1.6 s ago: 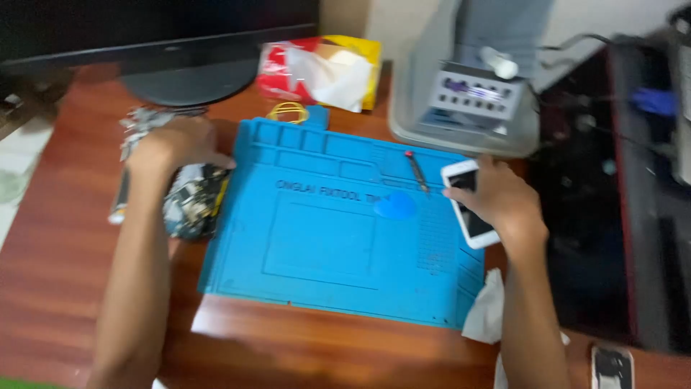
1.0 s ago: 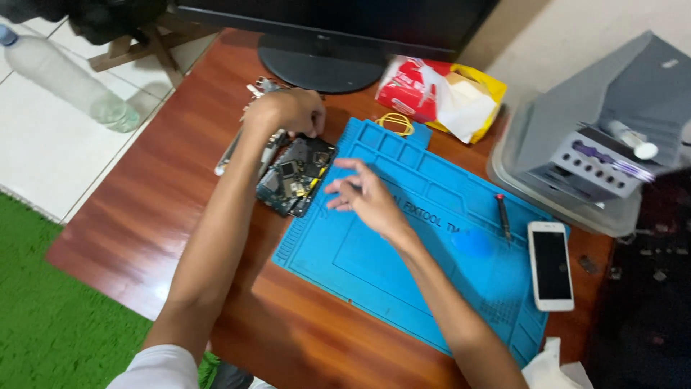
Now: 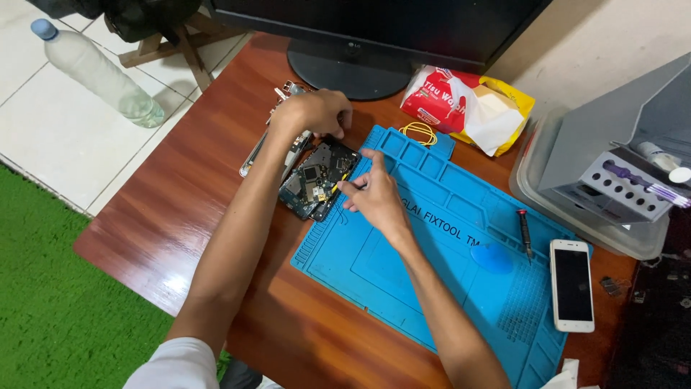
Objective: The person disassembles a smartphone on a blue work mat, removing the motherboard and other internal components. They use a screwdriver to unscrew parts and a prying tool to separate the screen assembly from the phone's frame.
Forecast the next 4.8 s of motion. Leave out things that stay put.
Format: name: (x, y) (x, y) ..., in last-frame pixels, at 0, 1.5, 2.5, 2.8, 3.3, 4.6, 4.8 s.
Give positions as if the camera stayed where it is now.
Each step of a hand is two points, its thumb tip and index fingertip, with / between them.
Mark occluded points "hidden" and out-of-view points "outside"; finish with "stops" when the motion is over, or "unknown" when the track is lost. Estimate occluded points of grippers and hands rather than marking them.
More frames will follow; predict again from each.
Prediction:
phone screen assembly with orange flex cable: (263, 146) (289, 154) (420, 220) (470, 236) (492, 254) (471, 198) (472, 202)
white phone back cover: hidden (290, 156) (410, 222) (456, 236) (477, 253) stops
left hand: (341, 136)/(342, 132) (319, 143)/(300, 98) (453, 215)/(445, 164) (488, 216)/(472, 191) (477, 225)/(485, 207) (463, 160)/(460, 159) (459, 176)/(460, 165)
right hand: (341, 184)/(364, 154) (338, 178)/(364, 152) (420, 218)/(444, 184) (461, 237)/(478, 199) (494, 257)/(503, 218) (491, 249)/(494, 231) (507, 249)/(504, 241)

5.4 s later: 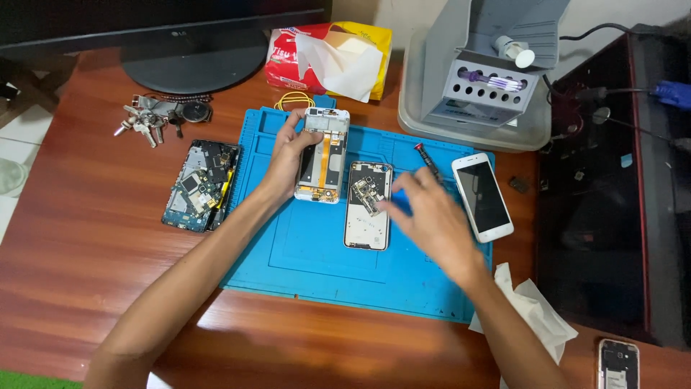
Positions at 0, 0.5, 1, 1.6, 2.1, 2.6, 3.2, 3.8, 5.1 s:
phone screen assembly with orange flex cable: (322, 156) (323, 156) (322, 156) (323, 156) (323, 155) (323, 156) (323, 155) (356, 192) (372, 200)
small phone motherboard: (369, 196) (369, 190) (376, 171) (376, 193) (374, 196) (379, 183) (377, 187) (395, 158) (385, 171)
left hand: (321, 135)/(321, 117) (323, 138)/(323, 118) (323, 138)/(322, 117) (324, 138)/(324, 115) (324, 138)/(324, 117) (324, 139)/(324, 117) (325, 138)/(325, 115) (370, 172)/(378, 141) (384, 183)/(397, 151)
right hand: (384, 209)/(392, 194) (378, 195)/(386, 185) (388, 176)/(386, 167) (396, 200)/(391, 209) (397, 204)/(393, 212) (398, 182)/(401, 195) (403, 190)/(400, 174) (415, 168)/(418, 156) (412, 165)/(411, 164)

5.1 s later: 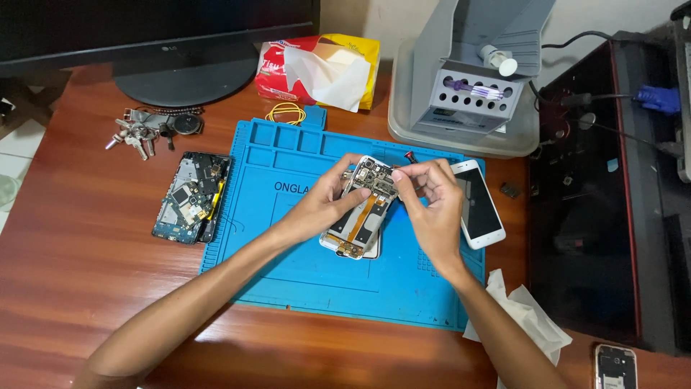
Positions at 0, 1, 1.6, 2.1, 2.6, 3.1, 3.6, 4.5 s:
left hand: (372, 192)/(384, 160) (373, 194)/(386, 164) (368, 186)/(385, 164) (370, 195)/(387, 179) (371, 198)/(385, 181) (371, 200)/(384, 184) (371, 194)/(386, 174) (359, 174)/(368, 149)
right hand: (400, 174)/(399, 172) (400, 171)/(399, 168) (396, 173)/(399, 172) (388, 180)/(392, 176) (385, 183)/(390, 179) (389, 183)/(393, 181) (406, 175)/(408, 177) (406, 173)/(389, 175)

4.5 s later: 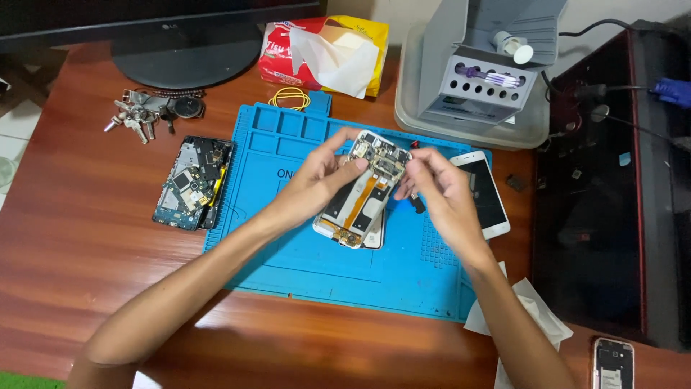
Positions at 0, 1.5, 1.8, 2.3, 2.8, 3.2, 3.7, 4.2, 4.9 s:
phone screen assembly with orange flex cable: (363, 189) (358, 195) (357, 194) (362, 187) (358, 197) (358, 201) (355, 199) stops
small phone motherboard: (380, 158) (375, 163) (376, 161) (376, 157) (376, 165) (374, 170) (375, 165) (377, 159) (412, 151)
left hand: (367, 164)/(377, 138) (376, 178)/(389, 139) (375, 176)/(389, 132) (378, 174)/(389, 127) (376, 180)/(388, 138) (375, 184)/(384, 133) (375, 179)/(384, 136) (369, 164)/(378, 137) (360, 163)/(368, 148)
right hand: (414, 164)/(396, 165) (393, 176)/(390, 158) (396, 171)/(392, 159) (394, 182)/(402, 145) (390, 185)/(400, 160) (387, 189)/(391, 164) (397, 183)/(392, 171) (409, 174)/(400, 162) (437, 153)/(429, 148)

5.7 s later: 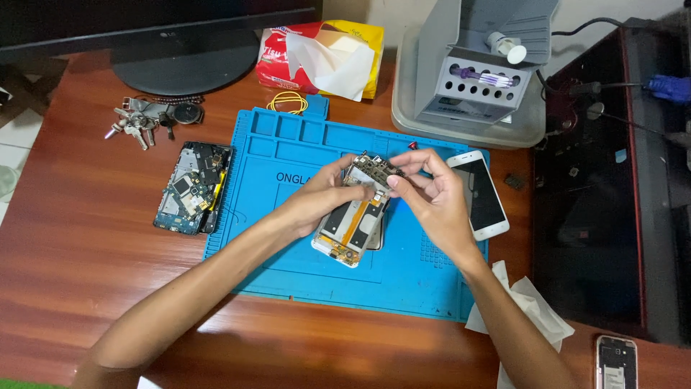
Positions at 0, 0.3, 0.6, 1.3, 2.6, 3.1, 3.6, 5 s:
phone screen assembly with orange flex cable: (352, 212) (353, 207) (356, 207) (361, 203) (362, 202) (363, 203) (363, 205) (362, 198)
left hand: (377, 195)/(367, 163) (386, 204)/(376, 161) (381, 207)/(372, 159) (376, 200)/(374, 156) (387, 198)/(385, 152) (369, 167)/(384, 160) (366, 166)/(384, 159) (360, 163)/(373, 149)
right hand: (391, 180)/(392, 160) (390, 175)/(394, 163) (393, 171)/(395, 165) (391, 169)/(396, 161) (395, 169)/(387, 158) (398, 167)/(388, 157) (400, 167)/(388, 156) (397, 176)/(389, 158)

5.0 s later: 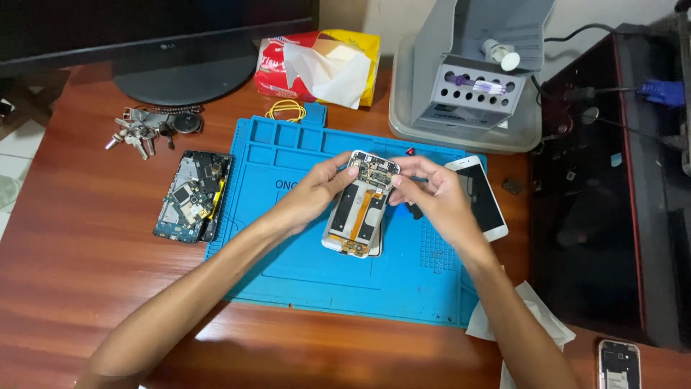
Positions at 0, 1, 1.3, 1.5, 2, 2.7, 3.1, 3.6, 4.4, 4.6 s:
phone screen assembly with orange flex cable: (361, 204) (360, 218) (358, 218) (357, 219) (359, 220) (357, 219) (356, 219) (355, 217) (365, 204) (366, 206)
small phone motherboard: (374, 173) (378, 188) (379, 188) (379, 191) (381, 191) (381, 189) (381, 189) (377, 186) (377, 174) (376, 175)
left hand: (358, 170)/(370, 156) (377, 199)/(383, 168) (379, 200)/(383, 168) (381, 202)/(389, 168) (378, 203)/(386, 170) (374, 202)/(386, 172) (374, 201)/(383, 172) (371, 200)/(383, 171) (366, 177)/(378, 171) (369, 182)/(376, 177)
right hand: (394, 182)/(387, 164) (377, 199)/(378, 174) (377, 198)/(376, 174) (377, 202)/(376, 175) (378, 200)/(378, 175) (376, 200)/(378, 176) (374, 200)/(378, 177) (375, 197)/(375, 180) (387, 180)/(382, 180) (388, 181)/(383, 178)

